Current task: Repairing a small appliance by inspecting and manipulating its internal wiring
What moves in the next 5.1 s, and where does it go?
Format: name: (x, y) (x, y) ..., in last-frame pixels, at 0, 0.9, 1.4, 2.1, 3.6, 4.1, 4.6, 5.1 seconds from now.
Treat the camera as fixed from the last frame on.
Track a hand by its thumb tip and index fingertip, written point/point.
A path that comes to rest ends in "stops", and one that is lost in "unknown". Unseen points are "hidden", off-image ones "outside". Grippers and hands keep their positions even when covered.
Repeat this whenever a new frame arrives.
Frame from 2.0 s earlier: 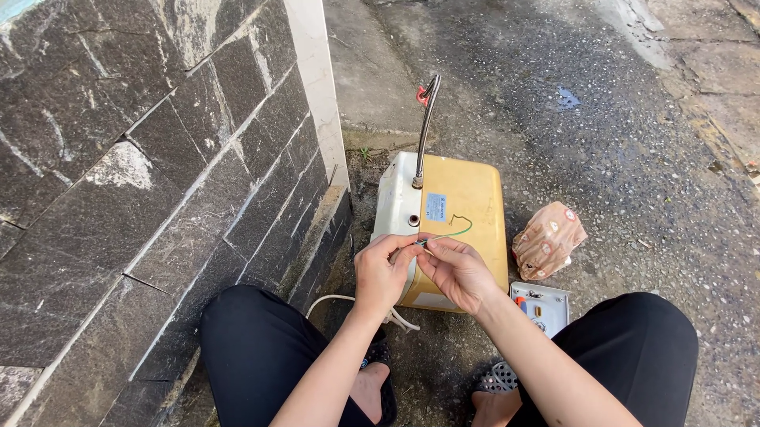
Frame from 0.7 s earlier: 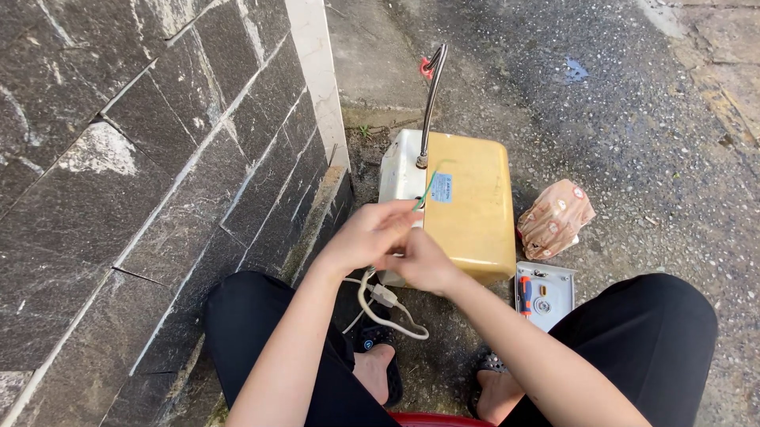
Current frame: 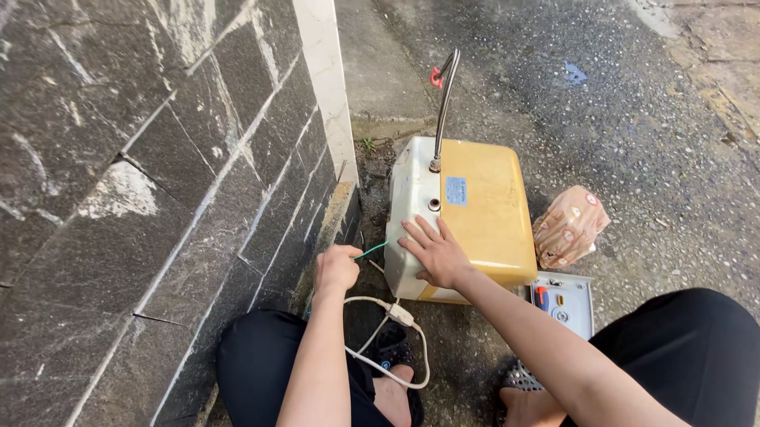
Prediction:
left hand: (351, 259)/(358, 250) (363, 253)/(363, 249) (384, 256)/(383, 253) (395, 255)/(395, 253) (399, 258)/(402, 252) (398, 255)/(393, 254) (402, 255)/(399, 250) (397, 263)/(399, 259)
right hand: (419, 277)/(400, 240) (422, 280)/(416, 234) (430, 286)/(418, 238) stops

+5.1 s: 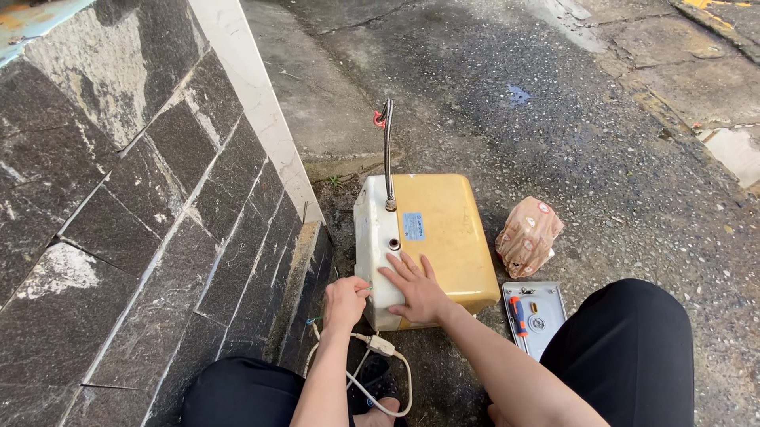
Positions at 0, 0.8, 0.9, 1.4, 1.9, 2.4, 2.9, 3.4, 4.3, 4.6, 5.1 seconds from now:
yellow and white water heater: (425, 249) (430, 244) (429, 244) (433, 239) (437, 235) (440, 236) (440, 235) (426, 243) stops
white power cord with green wire: (378, 344) (382, 341) (382, 341) (384, 339) (388, 335) (392, 333) (390, 334) (381, 339) stops
right hand: (394, 306)/(383, 270) (485, 254)/(490, 279) (487, 254)/(492, 282) (487, 252)/(492, 282) (500, 251)/(492, 277) (497, 259)/(495, 280) (495, 258)/(489, 279) (497, 258)/(494, 275) (488, 265)/(491, 279) stops

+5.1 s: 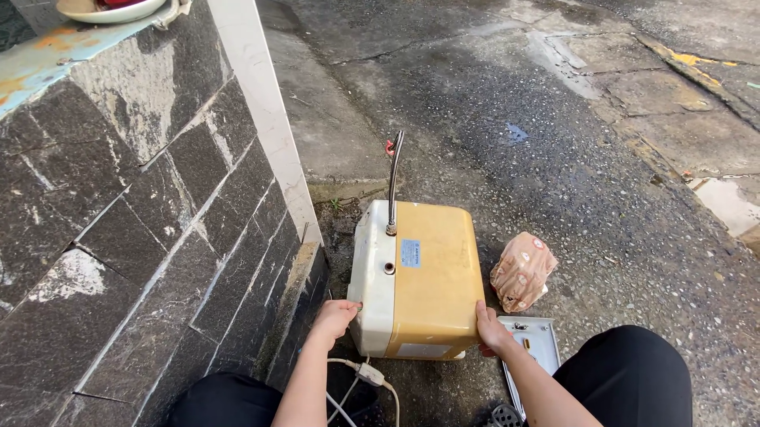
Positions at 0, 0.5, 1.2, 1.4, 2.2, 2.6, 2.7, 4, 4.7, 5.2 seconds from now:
left hand: (354, 309)/(361, 307) (354, 311)/(360, 308) (389, 302)/(391, 300) (390, 304)/(391, 303) (359, 286)/(359, 290) (353, 285)/(352, 292) (353, 285)/(353, 290) (352, 286)/(352, 291) (321, 301)/(322, 300) (331, 302)/(336, 315)
right hand: (482, 299)/(482, 312) (480, 301)/(483, 310) (395, 308)/(399, 311) (394, 327)/(414, 324) outside/(595, 190) outside/(585, 219) (609, 409)/(598, 204) (614, 332)/(670, 204) (432, 252)/(477, 193) (443, 337)/(465, 278)

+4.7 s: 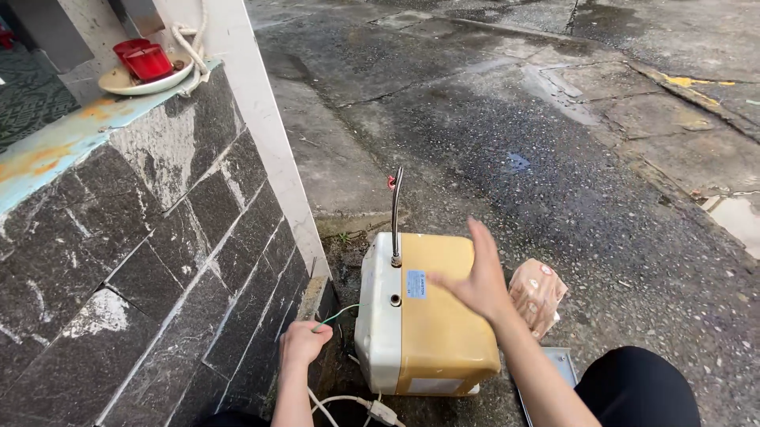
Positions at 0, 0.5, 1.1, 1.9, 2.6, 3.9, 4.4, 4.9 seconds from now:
left hand: (330, 333)/(331, 331) (339, 334)/(345, 347) (341, 353)/(339, 368) (360, 356)/(366, 350) (373, 350)/(379, 351) (379, 351)/(375, 355) stops
right hand: (433, 279)/(474, 221) (453, 367)/(472, 305) (462, 365)/(477, 306) (462, 329)/(499, 312) (461, 330)/(500, 317) (464, 333)/(503, 322) stops

